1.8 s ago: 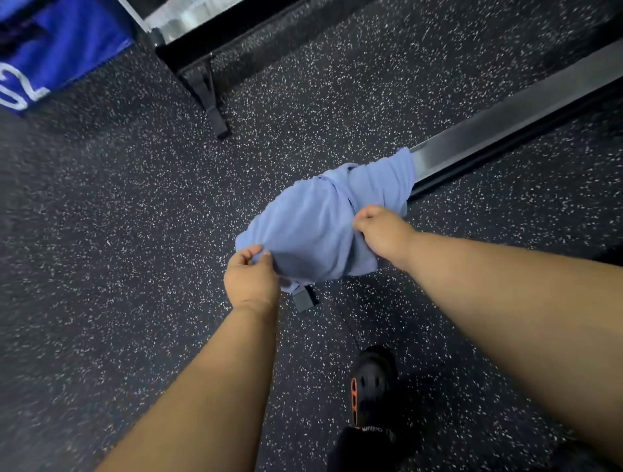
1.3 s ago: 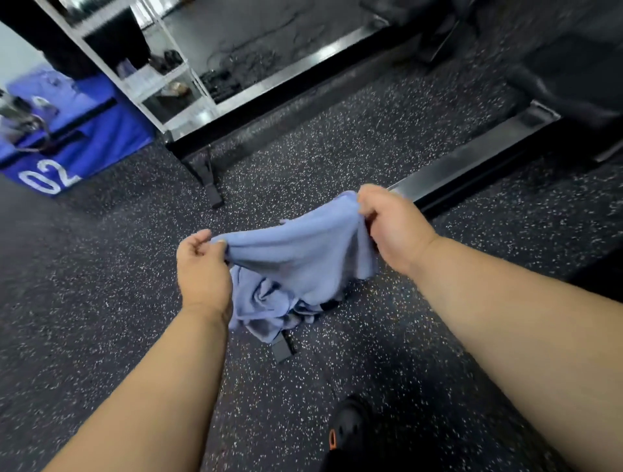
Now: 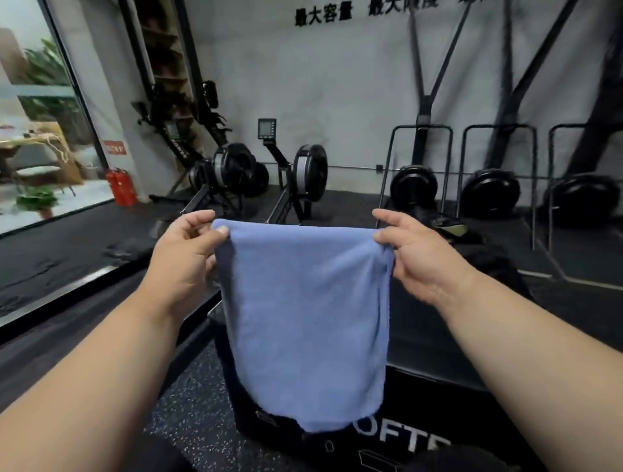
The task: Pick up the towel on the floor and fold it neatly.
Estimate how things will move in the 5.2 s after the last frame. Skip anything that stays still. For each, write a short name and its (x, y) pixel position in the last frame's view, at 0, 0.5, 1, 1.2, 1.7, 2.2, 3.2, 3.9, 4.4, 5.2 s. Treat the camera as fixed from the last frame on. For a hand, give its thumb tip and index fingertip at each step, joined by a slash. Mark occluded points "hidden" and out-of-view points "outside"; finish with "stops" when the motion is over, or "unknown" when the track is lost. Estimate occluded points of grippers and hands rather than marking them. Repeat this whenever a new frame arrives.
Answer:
light blue towel: (307, 316) (422, 314) (381, 319) (357, 305) (335, 322) (337, 309) (342, 318) (344, 317) (345, 323) (349, 333)
left hand: (224, 229)/(217, 214) (302, 269)/(296, 254) (349, 318)/(335, 285) (318, 302)/(308, 298) (265, 271)/(258, 253) (270, 224)/(258, 215) (287, 350)/(312, 319) (292, 293)/(286, 272) (294, 304)/(293, 293) (317, 307)/(316, 292)
right hand: (375, 238)/(368, 212) (431, 252)/(414, 231) (421, 236)/(405, 201) (403, 239)/(387, 200) (407, 253)/(395, 221) (403, 236)/(396, 210) (365, 371)/(365, 335) (390, 301)/(388, 316) (397, 315)/(398, 331) (382, 315)/(389, 328)

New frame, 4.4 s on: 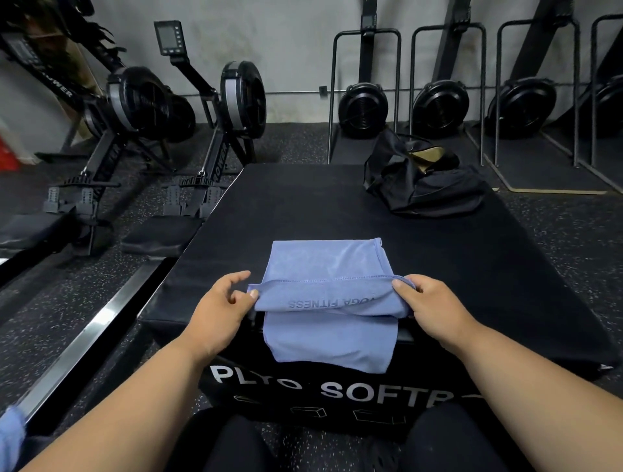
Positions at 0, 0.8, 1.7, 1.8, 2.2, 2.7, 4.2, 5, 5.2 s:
light blue towel: (329, 300) (333, 307) (327, 300) (323, 262) (285, 110) (264, 71) (306, 303) (324, 295) (323, 292)
left hand: (257, 290)/(252, 274) (287, 283)/(282, 263) (237, 195)/(226, 182) (221, 121)/(212, 111) outside outside (263, 242)/(261, 233) (258, 277)/(253, 259) (268, 248)/(269, 230)
right hand: (394, 280)/(397, 299) (371, 279)/(382, 292) (368, 211)/(366, 218) (373, 128)/(364, 127) outside outside (333, 241)/(344, 244) (391, 295)/(403, 301) (389, 273)/(393, 279)

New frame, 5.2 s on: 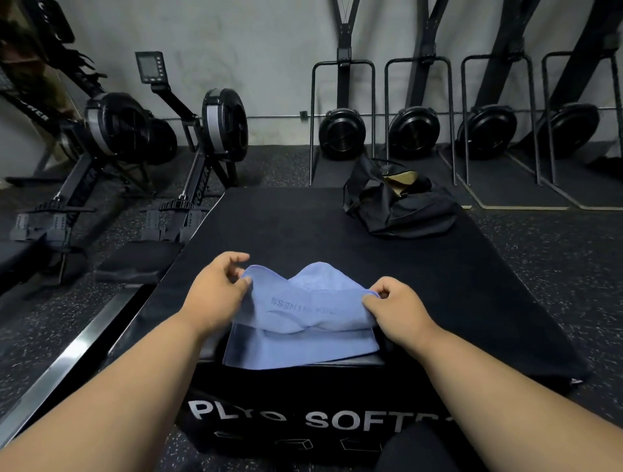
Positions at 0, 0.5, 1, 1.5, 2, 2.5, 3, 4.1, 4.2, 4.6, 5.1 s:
light blue towel: (304, 319) (304, 316) (329, 319) (337, 321) (335, 315) (320, 348) outside outside outside (210, 401) (197, 388)
left hand: (248, 276)/(248, 258) (289, 247)/(292, 230) (332, 262)/(335, 247) (332, 273)/(339, 259) (343, 257)/(346, 233) (304, 278)/(295, 248) (268, 309)/(252, 270) (258, 337)/(244, 282) (245, 329)/(233, 279) (170, 273)/(138, 252) (137, 236)/(99, 195)
right hand: (369, 298)/(373, 303) (359, 289)/(364, 291) (375, 299)/(368, 298) (383, 296)/(401, 313) (361, 268)/(363, 250) (315, 260)/(317, 283) (284, 301)/(266, 316) (271, 338)/(247, 342) (265, 345)/(243, 345) (321, 358)/(306, 364) (265, 399)/(253, 355)

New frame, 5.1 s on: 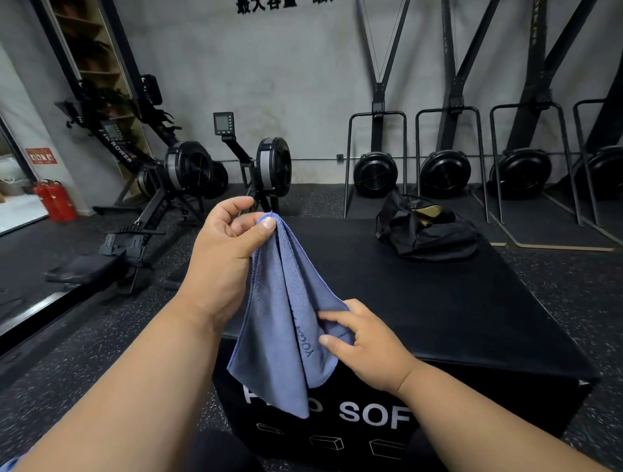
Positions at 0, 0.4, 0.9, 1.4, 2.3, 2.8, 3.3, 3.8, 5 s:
light blue towel: (287, 316) (290, 313) (317, 330) (310, 338) (318, 345) (329, 349) (335, 350) (322, 356) (331, 382)
left hand: (271, 222)/(254, 202) (254, 220)/(238, 201) (240, 260)/(226, 243) (234, 271)/(221, 253) (231, 291)/(238, 283) (238, 300)/(241, 293) (239, 316)/(239, 312) (236, 310)/(222, 306) (319, 300)/(305, 286)
right hand: (322, 338)/(314, 313) (334, 339)/(342, 340) (385, 311)/(391, 314) (390, 299)/(408, 312) (394, 308)/(395, 305) (403, 294)/(415, 298) (400, 293)/(418, 294) (386, 302)/(393, 309) (329, 294)/(333, 309)

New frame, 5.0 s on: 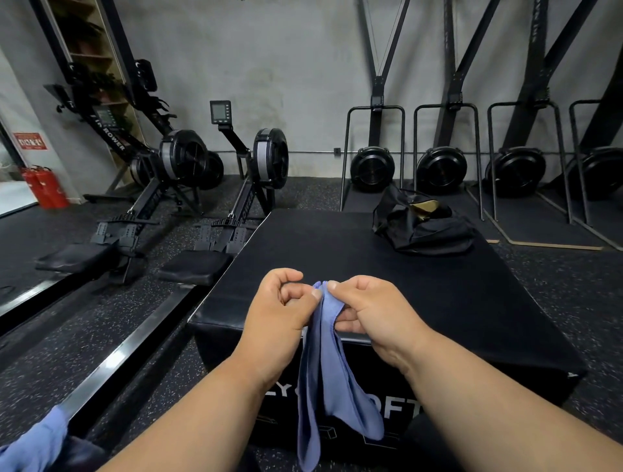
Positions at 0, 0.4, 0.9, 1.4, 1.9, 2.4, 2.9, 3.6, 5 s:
light blue towel: (329, 370) (316, 373) (299, 350) (298, 350) (320, 336) (317, 341) (303, 167) (306, 304) (309, 300)
left hand: (319, 289)/(305, 275) (331, 306)/(309, 272) (294, 281)/(277, 247) (283, 288)/(274, 250) (277, 294)/(269, 267) (286, 276)/(278, 256) (265, 154)/(260, 127) (276, 351)/(287, 330) (291, 336)/(291, 306)
right hand: (329, 283)/(332, 298) (339, 267)/(324, 294) (342, 295)/(333, 279) (339, 303)/(338, 300) (345, 294)/(346, 292) (342, 272)/(335, 274) (333, 148)/(328, 147) (340, 330)/(329, 325) (339, 326)/(331, 321)

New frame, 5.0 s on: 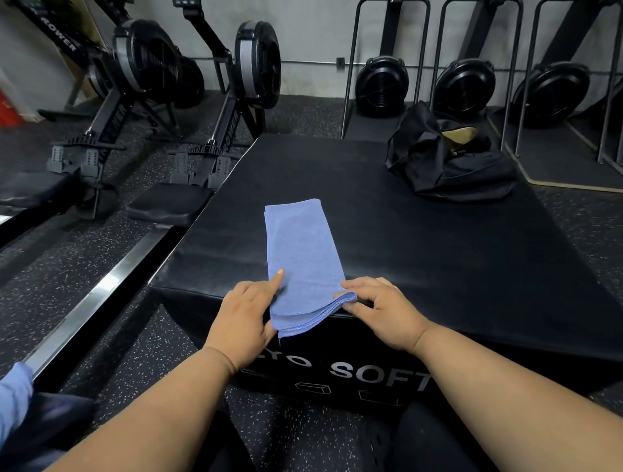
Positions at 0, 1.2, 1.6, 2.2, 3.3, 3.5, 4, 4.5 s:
light blue towel: (305, 266) (301, 254) (302, 255) (302, 255) (295, 265) (295, 264) (295, 262) (304, 284)
left hand: (280, 313)/(281, 271) (288, 299)/(265, 253) (279, 277)/(263, 247) (286, 298)/(292, 269) (267, 274)/(255, 258) (266, 274)/(246, 252) (269, 294)/(277, 252) (274, 272)/(258, 246)
right hand: (344, 300)/(333, 292) (346, 276)/(354, 236) (338, 281)/(340, 244) (341, 301)/(320, 274) (326, 264)/(327, 250) (328, 265)/(332, 251) (314, 298)/(313, 249) (330, 271)/(335, 248)

